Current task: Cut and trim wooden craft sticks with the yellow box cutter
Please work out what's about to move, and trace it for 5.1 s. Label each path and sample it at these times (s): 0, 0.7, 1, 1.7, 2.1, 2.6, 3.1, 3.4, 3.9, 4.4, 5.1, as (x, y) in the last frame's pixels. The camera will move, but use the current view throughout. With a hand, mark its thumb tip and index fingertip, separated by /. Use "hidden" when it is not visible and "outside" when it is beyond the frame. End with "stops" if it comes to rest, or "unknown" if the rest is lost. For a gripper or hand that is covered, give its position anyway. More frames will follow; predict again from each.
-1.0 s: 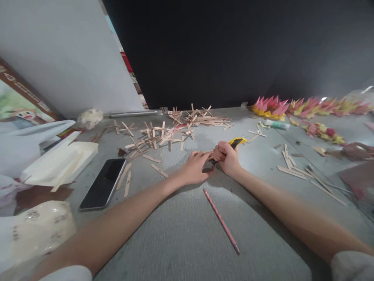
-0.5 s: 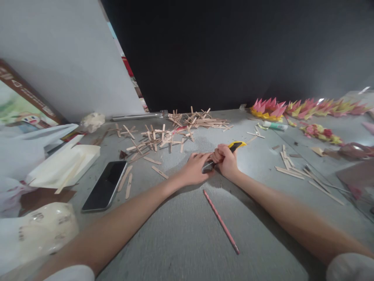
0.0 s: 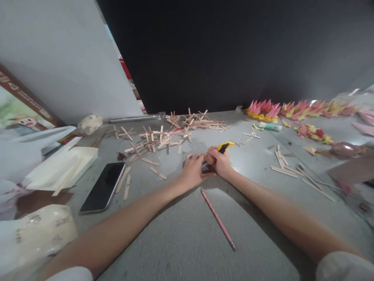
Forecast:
yellow box cutter: (220, 152) (220, 152) (219, 152) (221, 150) (227, 147) (226, 149) (223, 150) (223, 149) (225, 153) (225, 151) (225, 149)
left hand: (214, 173)/(210, 161) (213, 176)/(210, 161) (213, 175)/(209, 161) (192, 153)/(195, 149) (193, 153)/(196, 151) (213, 174)/(212, 161) (211, 175)/(211, 159) stops
right hand: (207, 150)/(217, 159) (208, 149)/(217, 158) (207, 149)/(215, 159) (226, 138)/(219, 151) (227, 135)/(218, 146) (219, 139)/(217, 151) (215, 141)/(213, 154) (214, 142)/(213, 154) (211, 149)/(212, 160) (212, 145)/(212, 157) (216, 142)/(215, 155)

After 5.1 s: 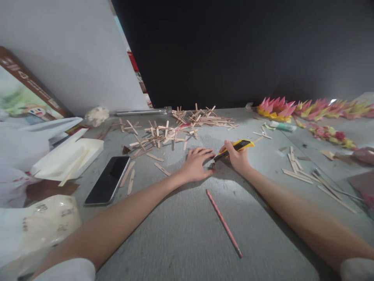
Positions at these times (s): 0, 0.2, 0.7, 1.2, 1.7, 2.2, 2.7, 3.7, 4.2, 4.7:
yellow box cutter: (234, 148) (234, 149) (233, 150) (233, 150) (233, 150) (230, 150) (231, 157) (218, 157) (216, 159) (216, 160)
left hand: (216, 172)/(218, 156) (216, 172)/(218, 156) (216, 172)/(218, 156) (215, 172)/(218, 157) (215, 171)/(218, 156) (215, 171)/(218, 158) (218, 164)/(218, 162) (217, 165)/(215, 164) (215, 178)/(219, 161) (211, 176)/(215, 161)
right hand: (224, 140)/(222, 154) (224, 141)/(222, 154) (222, 143)/(221, 156) (223, 142)/(221, 156) (222, 142)/(221, 156) (218, 145)/(219, 156) (212, 152)/(217, 163) (218, 158)/(223, 160) stops

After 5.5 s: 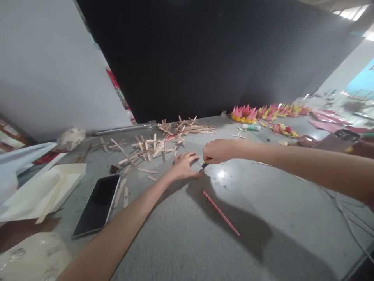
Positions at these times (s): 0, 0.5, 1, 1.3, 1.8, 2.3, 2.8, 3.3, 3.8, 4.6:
yellow box cutter: (206, 163) (206, 163) (208, 162) (210, 152) (216, 146) (218, 146) (216, 155) (210, 162) stops
wooden craft stick: (202, 171) (201, 172) (199, 172) (199, 172) (204, 166) (201, 159) (197, 152) stops
left hand: (202, 178)/(201, 157) (200, 177)/(197, 155) (194, 157)/(193, 154) (183, 152)/(186, 153) (202, 169)/(198, 170) (184, 175)/(191, 172) (199, 157)/(199, 162) (203, 160)/(198, 157) stops
right hand: (209, 160)/(212, 163) (209, 160)/(212, 164) (209, 160)/(211, 166) (211, 153)/(207, 153) (219, 150)/(214, 146) (221, 150)/(217, 147) (212, 159)/(210, 159) (208, 165)/(201, 159) stops

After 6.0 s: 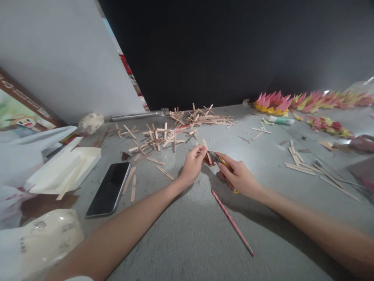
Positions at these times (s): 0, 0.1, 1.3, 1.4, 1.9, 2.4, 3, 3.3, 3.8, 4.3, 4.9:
yellow box cutter: (223, 165) (223, 165) (227, 162) (230, 159) (234, 153) (237, 151) (224, 157) stops
wooden craft stick: (207, 152) (208, 153) (207, 157) (211, 158) (215, 163) (219, 156) (209, 147) (210, 147) stops
left hand: (208, 146)/(208, 156) (208, 146)/(208, 156) (205, 144)/(207, 159) (210, 147)/(211, 163) (217, 153)/(217, 169) (219, 156)/(217, 164) (209, 148)/(208, 154) (210, 149)/(208, 155) (208, 148)/(207, 157) (211, 149)/(207, 160) (212, 151)/(207, 161)
right hand: (219, 165)/(211, 156) (218, 164)/(211, 156) (221, 162)/(217, 159) (221, 160)/(219, 156) (225, 153)/(226, 156) (228, 152)/(227, 152) (224, 160)/(218, 149) (224, 161)/(217, 150) stops

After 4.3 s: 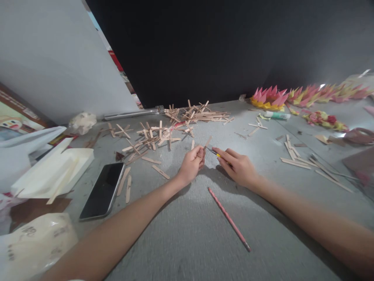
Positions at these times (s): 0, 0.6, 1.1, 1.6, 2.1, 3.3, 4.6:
yellow box cutter: (219, 156) (219, 156) (220, 156) (221, 156) (223, 153) (225, 149) (232, 168)
wooden craft stick: (206, 145) (207, 146) (209, 146) (209, 146) (209, 145) (216, 161) (219, 169)
left hand: (206, 147)/(202, 158) (208, 149)/(202, 159) (208, 150)/(204, 161) (207, 147)/(202, 160) (206, 147)/(203, 160) (221, 173)/(220, 163) (225, 179)/(223, 165)
right hand: (220, 160)/(212, 150) (220, 161)/(212, 150) (220, 160)/(212, 150) (221, 160)/(213, 150) (224, 158)/(216, 148) (222, 151)/(222, 153) (232, 171)/(239, 174)

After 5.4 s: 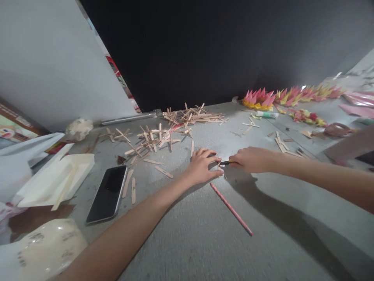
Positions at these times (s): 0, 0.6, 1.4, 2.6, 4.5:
yellow box cutter: (228, 163) (224, 162) (219, 163) stops
left hand: (224, 174)/(222, 162) (225, 173)/(221, 157) (225, 174)/(221, 160) (224, 173)/(222, 161) (211, 159)/(219, 160)
right hand: (232, 164)/(235, 166) (230, 162)/(236, 164) (233, 159)/(225, 161) (225, 162)/(227, 163) (230, 161)/(230, 165)

